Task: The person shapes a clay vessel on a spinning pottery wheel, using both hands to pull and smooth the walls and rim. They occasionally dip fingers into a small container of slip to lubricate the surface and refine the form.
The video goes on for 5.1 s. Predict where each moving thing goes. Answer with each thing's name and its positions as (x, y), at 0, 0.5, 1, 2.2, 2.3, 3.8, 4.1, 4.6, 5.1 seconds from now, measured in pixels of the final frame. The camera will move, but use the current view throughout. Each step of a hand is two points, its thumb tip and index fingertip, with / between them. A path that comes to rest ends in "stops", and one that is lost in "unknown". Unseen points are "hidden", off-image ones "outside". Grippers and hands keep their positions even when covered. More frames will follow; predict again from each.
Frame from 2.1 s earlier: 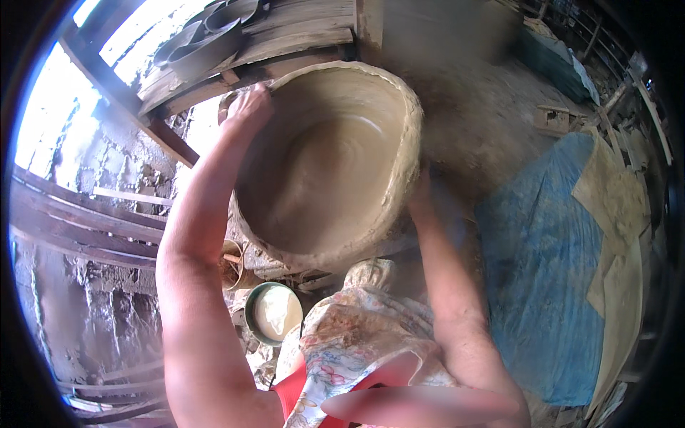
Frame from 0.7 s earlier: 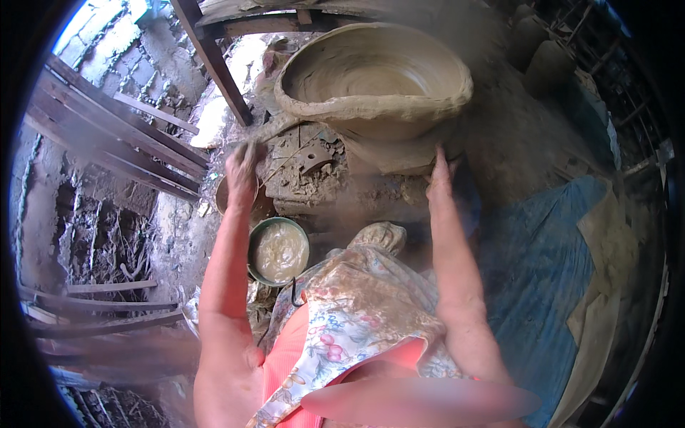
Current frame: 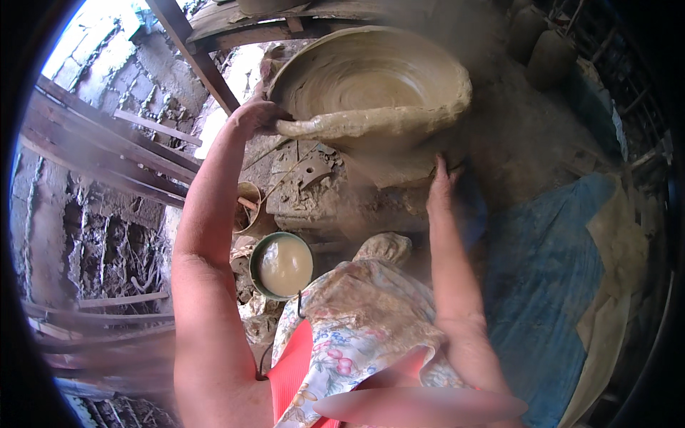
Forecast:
wet clay vessel: (370, 88) (370, 104) (370, 103) (372, 82) (372, 82) (368, 98) (367, 93) (371, 87) (378, 80)
clay-covered pottery wheel: (398, 163) (416, 179) (414, 180) (389, 160) (389, 160) (409, 182) (405, 177) (391, 168) (385, 159)
left hand: (288, 113)/(284, 107) (298, 68)/(295, 55) (281, 103)/(283, 100) (281, 87)/(285, 100) (280, 86)/(284, 99) (283, 102)/(281, 104) (283, 110)/(279, 114) (281, 93)/(283, 103) (299, 55)/(297, 73)
right hand: (438, 154)/(459, 154) (456, 149)/(460, 145) (453, 152)/(458, 148) (451, 147)/(460, 148) (451, 147)/(460, 148) (467, 133)/(453, 133) (464, 140)/(455, 139) (450, 156)/(458, 156) (409, 176)/(428, 180)

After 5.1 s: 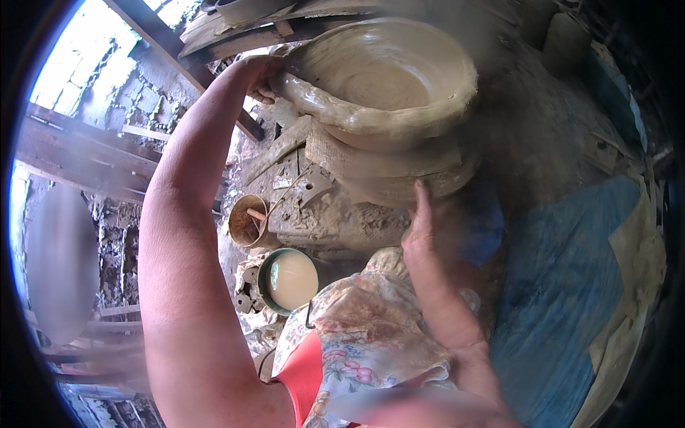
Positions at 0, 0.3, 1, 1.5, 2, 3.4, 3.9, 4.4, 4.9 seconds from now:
wet clay vessel: (377, 83) (380, 81) (372, 87) (366, 97) (370, 115) (366, 91) (368, 92) (371, 117) (373, 118)
clay-covered pottery wheel: (391, 167) (390, 165) (397, 174) (413, 186) (438, 201) (398, 176) (400, 179) (440, 199) (443, 201)
left hand: (290, 64)/(290, 82) (297, 57)/(301, 67) (280, 84)/(278, 87) (278, 99)/(276, 99) (290, 87)/(292, 75) (277, 104)/(280, 111) (277, 107)/(279, 109) (289, 90)/(294, 78) (293, 85)/(294, 79)
right hand: (414, 186)/(437, 186) (401, 192)/(430, 187) (446, 183)/(454, 173) (479, 160)/(472, 155) (486, 134)/(472, 132) (459, 170)/(460, 162) (469, 161)/(463, 157) (484, 129)/(469, 128) (489, 132)/(474, 129)

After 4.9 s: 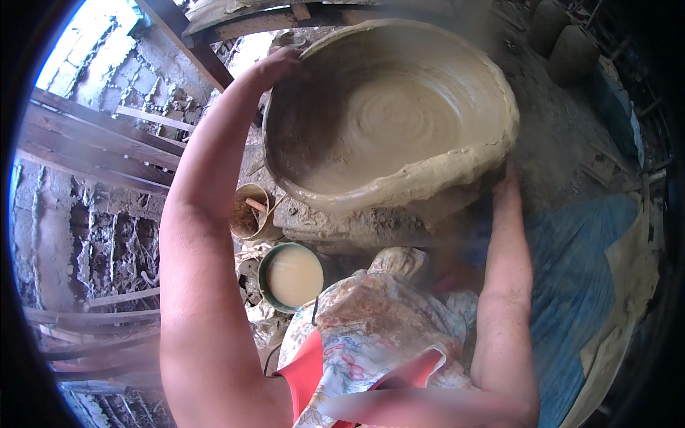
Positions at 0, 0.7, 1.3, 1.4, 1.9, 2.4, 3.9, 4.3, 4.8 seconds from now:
wet clay vessel: (391, 114) (389, 108) (386, 104) (387, 101) (433, 84) (467, 104) (402, 151) (394, 133) (425, 117)
clay-covered pottery wheel: (452, 203) (441, 195) (432, 188) (422, 183) (409, 158) (406, 163) (433, 209) (428, 181) (420, 160)
left hand: (310, 72)/(309, 66) (302, 84)/(303, 68) (296, 93)/(291, 97) (293, 98)/(287, 105) (351, 35)/(342, 43) (376, 52)/(366, 58) (295, 276)/(296, 273) (288, 277)/(290, 276) (316, 115)/(309, 94)
right hand: (503, 140)/(488, 135) (498, 143)/(483, 138) (495, 151)/(480, 145) (490, 159)/(476, 153) (496, 186)/(483, 178) (441, 187)/(445, 187) (468, 177)/(465, 169) (473, 170)/(461, 161) (483, 168)/(465, 162)

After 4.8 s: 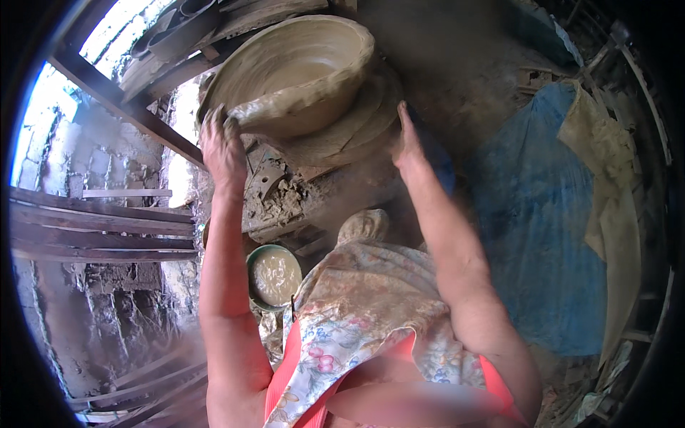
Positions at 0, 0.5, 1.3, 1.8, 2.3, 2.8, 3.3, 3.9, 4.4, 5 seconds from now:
wet clay vessel: (291, 77) (304, 62) (327, 60) stops
left hand: (229, 119)/(222, 107) (344, 85)/(318, 63) (284, 280)/(286, 281) (291, 272)/(287, 273) (295, 271)/(294, 271) (307, 290)/(305, 287) (301, 283)/(300, 282) (283, 278)/(282, 272) (277, 278)/(275, 276) (283, 277)/(284, 278)
right hand: (396, 110)/(386, 116) (391, 113)/(380, 123) (357, 133)/(358, 136) (373, 128)/(374, 126) (384, 123)/(387, 121) (393, 121)/(396, 117) (392, 121)/(396, 118) (386, 122)/(390, 119) (385, 122)/(388, 119) (389, 125)/(389, 127)

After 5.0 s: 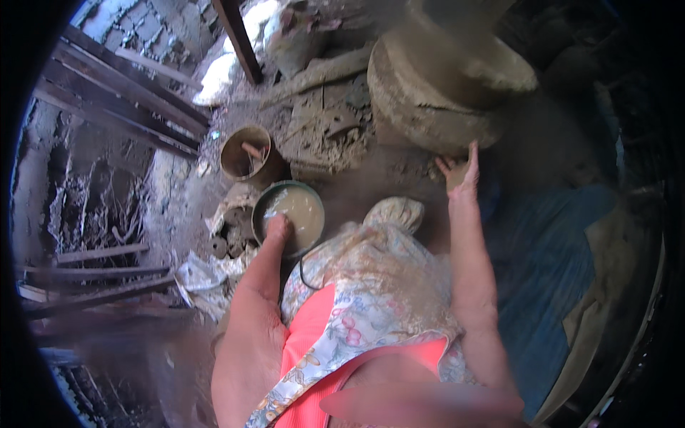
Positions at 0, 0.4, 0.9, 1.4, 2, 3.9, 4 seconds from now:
dark patterned cloth strip: (292, 224) (293, 224) (295, 224) (292, 206) (297, 212) (289, 208) (289, 208)
left hand: (285, 222)/(284, 223) (286, 220)/(285, 220) (285, 218)/(286, 215) (293, 204)/(288, 199) (284, 218)/(283, 214) (273, 202)/(275, 197) (272, 202)/(272, 197)
right hand: (476, 141)/(465, 141) (457, 149)/(439, 144) (323, 214)/(318, 210) (312, 229)/(299, 216) stops

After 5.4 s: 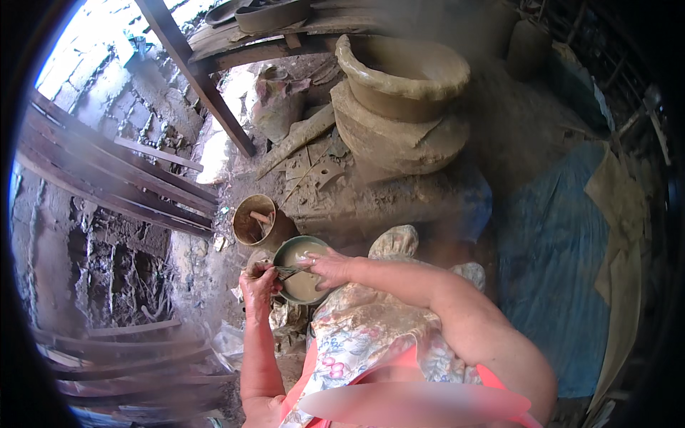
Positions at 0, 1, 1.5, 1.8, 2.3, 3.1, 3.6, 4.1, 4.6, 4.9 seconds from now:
dark patterned cloth strip: (287, 271) (288, 273) (292, 274) (287, 274) (284, 277) (252, 275) (206, 232) (346, 14) (319, 56) (333, 53)
left hand: (273, 267)/(272, 268) (277, 272)/(274, 269) (285, 264)/(274, 256) (281, 270)/(269, 258) (268, 283)/(265, 271) (229, 273)/(228, 268) (196, 222)/(194, 219) outside (296, 63)/(296, 62) (334, 38)/(324, 49)
right hand: (320, 291)/(309, 274) (315, 290)/(303, 278) (321, 305)/(295, 286) (322, 298)/(294, 277) (324, 289)/(313, 278) (309, 286)/(291, 267) (448, 199)/(445, 187) (519, 179)/(523, 172) (471, 105)/(465, 109) (457, 98)/(449, 108)

